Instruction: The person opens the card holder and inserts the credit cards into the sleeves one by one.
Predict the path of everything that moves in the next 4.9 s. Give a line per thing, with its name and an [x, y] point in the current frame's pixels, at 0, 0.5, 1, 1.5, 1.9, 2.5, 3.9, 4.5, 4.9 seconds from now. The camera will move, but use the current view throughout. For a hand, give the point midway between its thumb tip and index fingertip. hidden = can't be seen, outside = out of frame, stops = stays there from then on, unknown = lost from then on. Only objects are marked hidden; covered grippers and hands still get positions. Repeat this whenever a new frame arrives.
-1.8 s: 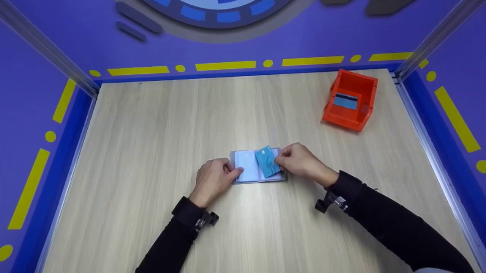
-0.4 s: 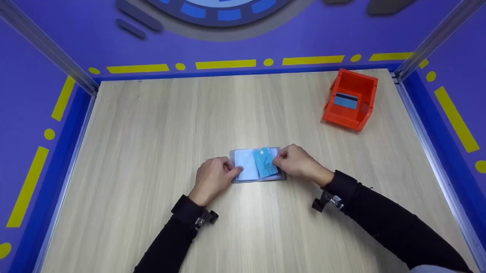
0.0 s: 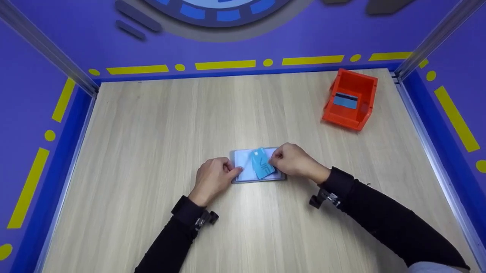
teal credit card: [262, 163] [257, 163] [254, 162] [253, 161] [250, 161] [247, 163] stops
left hand: [239, 174] [239, 173] [239, 173] [240, 173] [240, 170] [236, 163] [234, 166] stops
right hand: [276, 168] [273, 166] [270, 164] [269, 166] [264, 168] [261, 167] [275, 157] [284, 163] [298, 156]

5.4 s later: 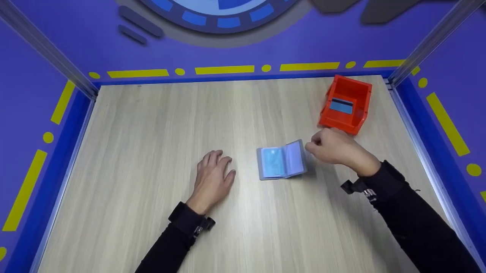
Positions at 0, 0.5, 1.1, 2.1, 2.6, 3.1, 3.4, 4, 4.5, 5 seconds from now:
teal credit card: [273, 162] [263, 163] hidden hidden hidden hidden hidden hidden hidden hidden
grey card holder: [283, 161] [267, 163] [257, 171] [260, 164] [260, 164] [258, 165] [258, 163] [265, 160] [273, 135] [261, 151]
left hand: [235, 168] [243, 170] [236, 169] [243, 168] [245, 173] stops
right hand: [314, 153] [281, 153] [248, 160] [261, 166] [269, 157] [264, 159] [265, 158] [273, 155] [276, 142] [258, 156]

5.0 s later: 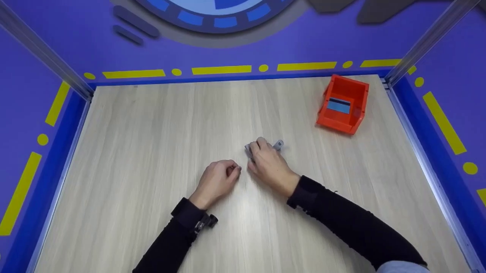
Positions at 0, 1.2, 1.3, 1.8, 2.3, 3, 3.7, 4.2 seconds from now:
left hand: [243, 173] [256, 169] [255, 168] [250, 168] [253, 172] stops
right hand: [256, 156] [280, 165] [279, 167] [275, 169] [281, 157] [274, 158] [265, 162] [263, 164]

